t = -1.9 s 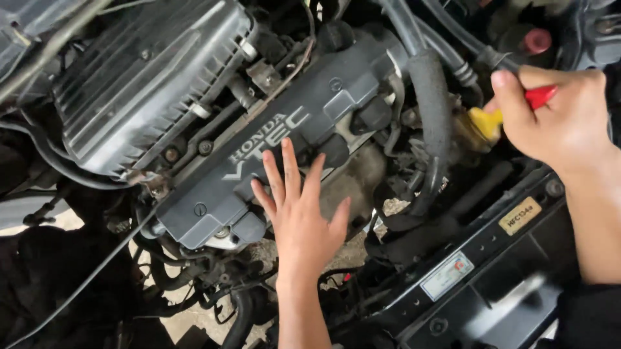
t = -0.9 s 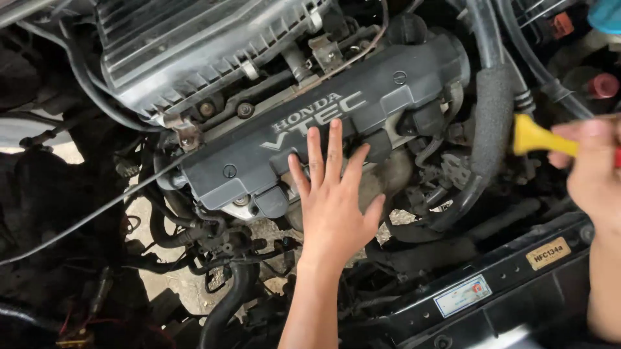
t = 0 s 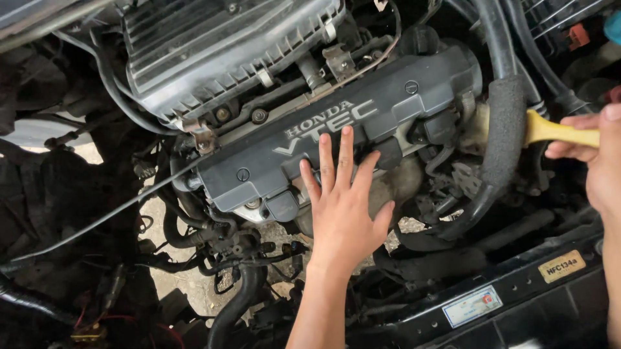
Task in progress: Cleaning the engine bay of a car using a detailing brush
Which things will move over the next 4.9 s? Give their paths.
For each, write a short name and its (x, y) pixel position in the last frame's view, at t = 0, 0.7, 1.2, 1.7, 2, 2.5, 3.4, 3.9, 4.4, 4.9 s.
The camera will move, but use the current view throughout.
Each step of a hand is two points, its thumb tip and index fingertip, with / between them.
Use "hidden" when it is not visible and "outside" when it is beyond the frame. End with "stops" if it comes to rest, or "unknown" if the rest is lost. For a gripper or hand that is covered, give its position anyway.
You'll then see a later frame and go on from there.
yellow brush with red-tipped handle: (557, 133) (554, 166) (565, 146) (574, 169) (571, 173) (572, 161) (552, 165) (561, 170) (562, 176) (558, 177)
right hand: (606, 113)/(579, 121) (581, 126)/(559, 153) (598, 120)/(575, 139) (598, 125)/(578, 157) (585, 129)/(572, 161) (592, 121)/(575, 156) (573, 128)/(582, 172) (573, 133)/(559, 165) (580, 135)/(597, 188) (565, 142)/(603, 182)

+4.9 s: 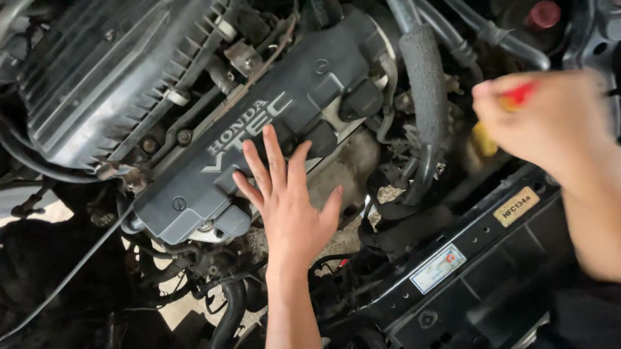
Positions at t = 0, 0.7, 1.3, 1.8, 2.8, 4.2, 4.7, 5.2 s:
yellow brush with red-tipped handle: (493, 122) (491, 126) (484, 142) (479, 139) (471, 151) outside (546, 7) (526, 12)
right hand: (493, 83)/(534, 118) (485, 88)/(513, 125) (460, 149)/(488, 154) (452, 154)/(469, 158) (459, 166)/(455, 164) outside/(594, 58) (549, 18)/(549, 4) (534, 32)/(524, 13)

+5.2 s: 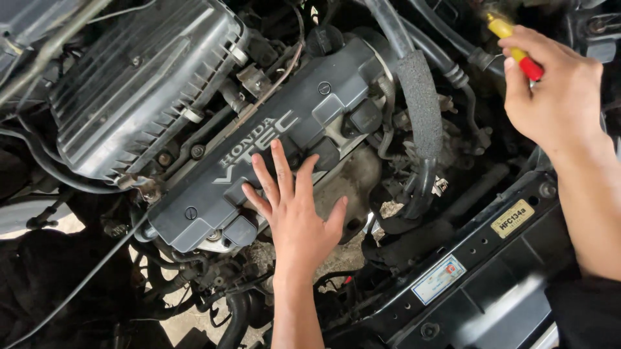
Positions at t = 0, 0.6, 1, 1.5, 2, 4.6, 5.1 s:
yellow brush with red-tipped handle: (508, 41) (495, 30) (508, 23) (509, 32) outside hidden (436, 69)
left hand: (342, 201)/(316, 158) (344, 203)/(317, 160) (345, 203)/(318, 160) (348, 204)/(320, 159) (350, 205)/(324, 162) (339, 205)/(314, 158) (335, 195)/(298, 152)
right hand: (516, 58)/(507, 42) (501, 53)/(498, 31) (511, 47)/(515, 27) (515, 58)/(517, 38) outside unknown

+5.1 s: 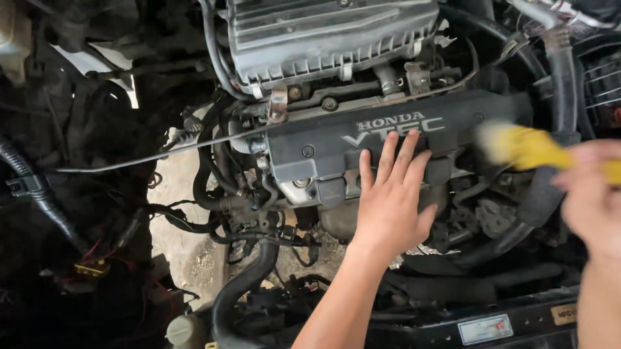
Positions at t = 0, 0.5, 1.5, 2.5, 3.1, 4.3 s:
yellow brush with red-tipped handle: (555, 155) (568, 151) (570, 158) (520, 181) (500, 190) (488, 111)
right hand: (592, 152)/(580, 154) (592, 157)/(575, 168) (591, 158)/(576, 151) (524, 173)/(511, 172) (504, 177)/(502, 179) (449, 112)/(442, 112)

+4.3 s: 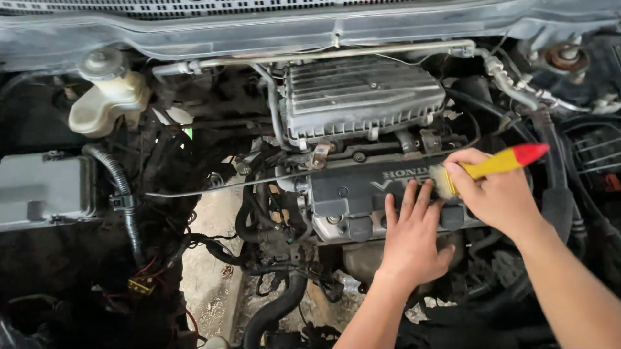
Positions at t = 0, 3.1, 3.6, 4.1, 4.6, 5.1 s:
yellow brush with red-tipped handle: (485, 167) hidden (481, 118) (464, 123) (471, 120) (468, 124)
right hand: (454, 166)/(449, 167) (535, 337)/outside (451, 106)/(462, 115) (440, 104)/(453, 118) (461, 97)/(468, 115) (455, 99)/(456, 121)

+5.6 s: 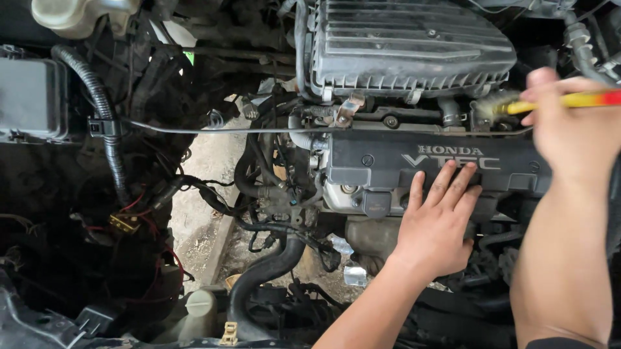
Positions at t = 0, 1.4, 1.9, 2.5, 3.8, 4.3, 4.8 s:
yellow brush with red-tipped handle: (549, 103) (462, 112) (436, 118) (410, 121) (386, 141) (376, 143) (376, 139)
left hand: (470, 242)/(477, 189) (468, 245)/(477, 186) (470, 240)/(472, 183) (462, 233)/(471, 190) (473, 228)/(477, 179) (478, 235)/(482, 185) (436, 173)/(458, 166)
right hand: (545, 66)/(536, 92) (468, 113)/(445, 108) (439, 111)/(425, 113) (415, 121)/(417, 122) (386, 143)/(392, 144) (376, 142)/(380, 142) (378, 140)/(381, 142)

